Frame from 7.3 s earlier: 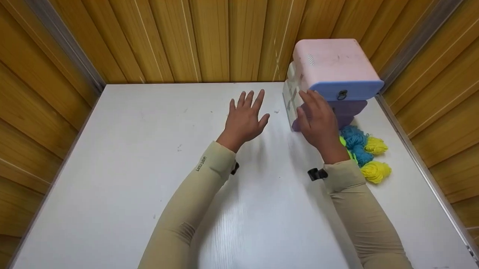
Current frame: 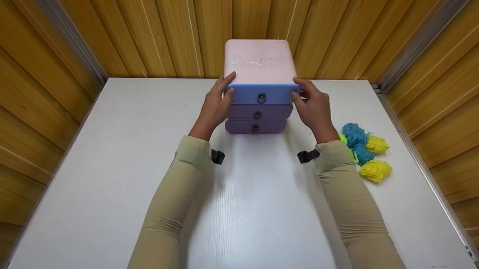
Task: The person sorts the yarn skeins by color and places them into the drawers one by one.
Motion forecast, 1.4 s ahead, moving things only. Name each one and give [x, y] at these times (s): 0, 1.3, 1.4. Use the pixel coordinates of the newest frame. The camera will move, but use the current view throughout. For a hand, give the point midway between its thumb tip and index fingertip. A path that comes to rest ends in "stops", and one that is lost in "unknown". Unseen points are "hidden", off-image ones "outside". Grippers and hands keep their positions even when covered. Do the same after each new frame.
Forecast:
right hand: [296, 87] [291, 94] [287, 96]

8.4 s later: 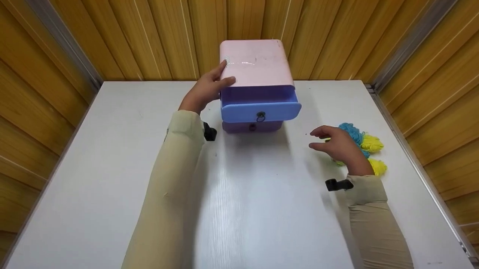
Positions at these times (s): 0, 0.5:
right hand: [314, 142] [325, 145]

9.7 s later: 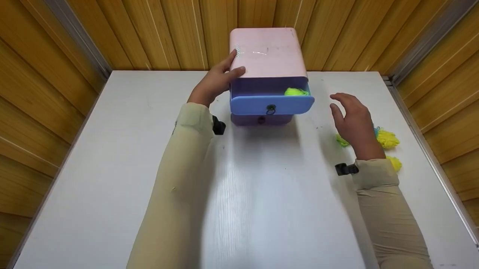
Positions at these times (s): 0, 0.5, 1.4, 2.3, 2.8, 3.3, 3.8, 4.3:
right hand: [335, 101] [338, 108] [341, 123] [344, 136] [344, 136] [344, 137] [343, 137] [341, 131]

